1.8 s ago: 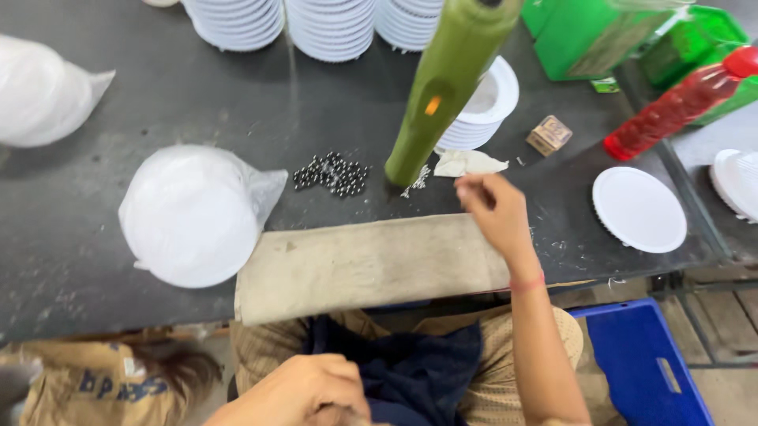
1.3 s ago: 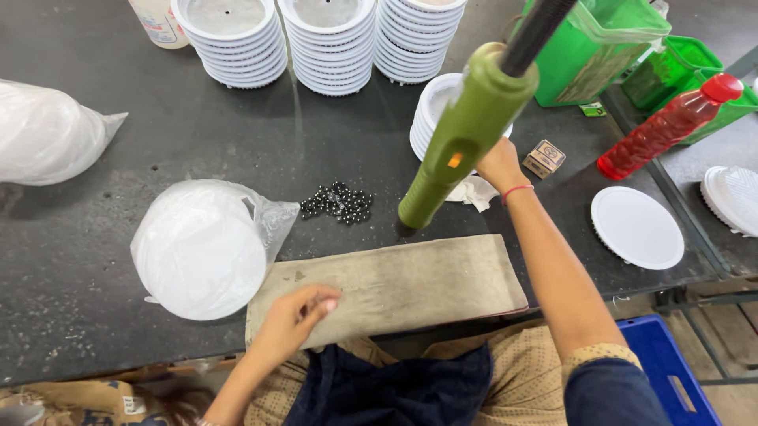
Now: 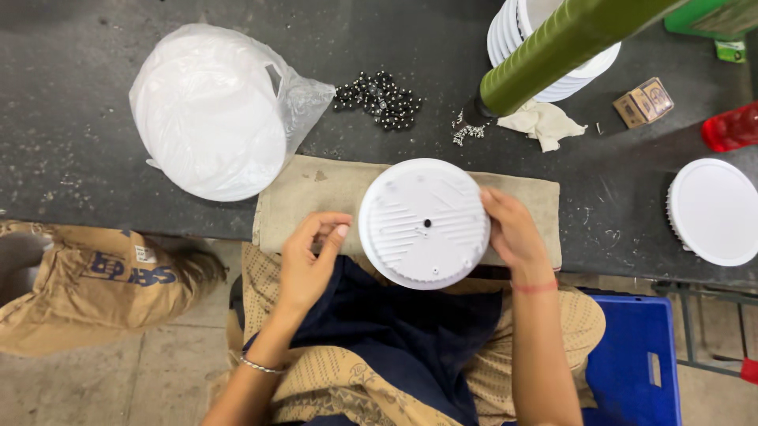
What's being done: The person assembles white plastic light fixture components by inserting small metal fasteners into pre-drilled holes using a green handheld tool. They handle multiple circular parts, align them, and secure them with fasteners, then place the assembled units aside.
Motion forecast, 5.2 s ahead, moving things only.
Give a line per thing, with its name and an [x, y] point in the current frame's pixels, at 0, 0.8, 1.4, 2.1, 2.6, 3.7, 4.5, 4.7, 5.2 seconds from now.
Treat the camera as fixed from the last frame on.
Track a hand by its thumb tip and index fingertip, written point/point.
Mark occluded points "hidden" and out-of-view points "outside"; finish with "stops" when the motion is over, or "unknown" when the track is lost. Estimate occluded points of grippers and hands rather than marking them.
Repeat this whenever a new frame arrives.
white round ribbed light housing: [425, 224] [413, 203] stops
green electric screwdriver: [563, 45] [563, 45] [563, 45] [563, 45] [563, 45] [563, 45] [563, 45] [601, 59] [523, 146]
clear plastic bag of white discs: [216, 112] [216, 112] [216, 112] [216, 112] [215, 117] [206, 92] stops
left hand: [344, 228]/[348, 218] [408, 260]/[368, 186] [392, 306]/[406, 292] [373, 329]/[379, 326] [293, 179]/[283, 154] [358, 176]/[345, 147] [358, 185]/[360, 167] stops
right hand: [486, 195]/[468, 192] [460, 211]/[468, 185] [481, 199]/[487, 185] [491, 200]/[490, 194] [493, 200]/[491, 196] [494, 203]/[493, 197] [519, 184]/[590, 130] [568, 54]/[606, 35] [453, 143]/[468, 155]

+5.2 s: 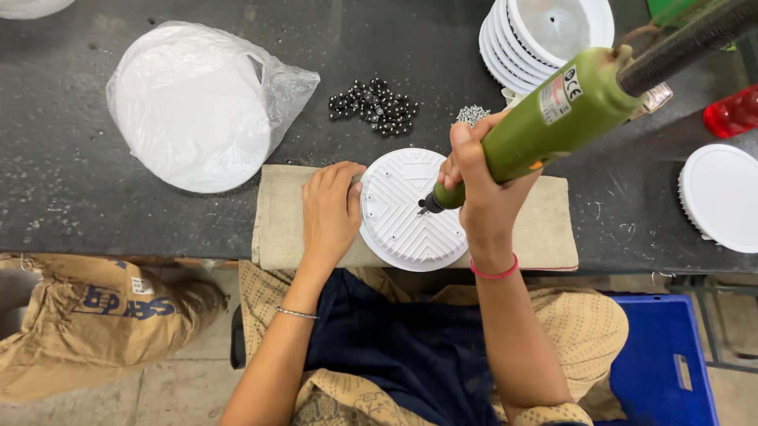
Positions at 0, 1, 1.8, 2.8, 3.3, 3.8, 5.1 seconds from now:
green electric screwdriver: [533, 133] [543, 147] [598, 158] [678, 269] [677, 268] [660, 211] [536, 159]
left hand: [359, 186]/[361, 169] [358, 189]/[361, 171] [356, 138]/[355, 130] [435, 210]/[434, 202] [432, 219]/[435, 211] [406, 233]/[431, 206] [404, 238]/[419, 206]
right hand: [461, 130]/[478, 141] [471, 135]/[489, 146] [516, 146]/[535, 150] [591, 238]/[615, 242] [594, 237]/[612, 245] [574, 192]/[589, 203] [470, 149]/[486, 154]

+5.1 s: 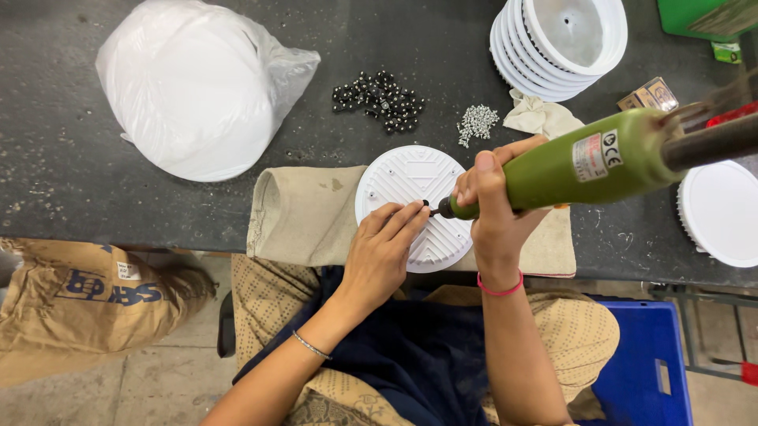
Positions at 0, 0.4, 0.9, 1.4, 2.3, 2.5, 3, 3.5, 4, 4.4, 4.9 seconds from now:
green electric screwdriver: [557, 173] [551, 172] [595, 155] [559, 165] [549, 170] [547, 167] [548, 153] [597, 147] [592, 173] [555, 167] [554, 170]
left hand: [406, 241]/[424, 208] [410, 238]/[421, 209] [411, 237]/[422, 208] [410, 237]/[420, 212] [411, 243]/[422, 216] [412, 242]/[421, 215] [412, 241]/[424, 213] [430, 230]/[433, 217] [436, 226]/[439, 214] [429, 225]/[428, 212] [419, 219]/[420, 206]
right hand: [484, 155]/[501, 162] [480, 159]/[496, 165] [512, 142]/[524, 148] [484, 151]/[501, 160] [480, 159]/[495, 167] [478, 158]/[491, 166] [477, 148]/[494, 155] [523, 138]/[533, 156] [522, 161]/[534, 174] [486, 157]/[500, 163] [481, 156]/[497, 164]

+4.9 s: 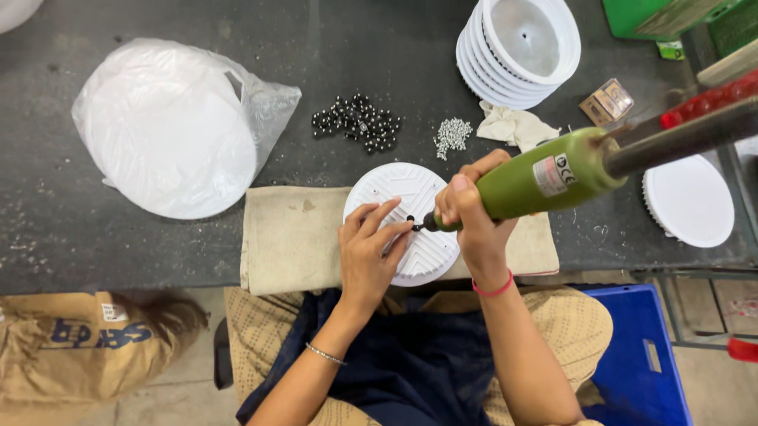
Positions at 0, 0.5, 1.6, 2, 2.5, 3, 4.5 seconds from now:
green electric screwdriver: [527, 183] [553, 182] [539, 177] [533, 171] [525, 155] [537, 174] [563, 180]
left hand: [407, 235]/[407, 224] [407, 236]/[408, 226] [420, 263]/[363, 190] [420, 260]/[363, 186] [422, 260]/[385, 191] [421, 263]/[405, 223] [424, 261]/[412, 228]
right hand: [460, 175]/[475, 182] [481, 179]/[495, 183] [472, 171]/[483, 175] [465, 165]/[476, 170] [456, 162]/[467, 166] [472, 169]/[483, 174] [546, 215]/[514, 160]

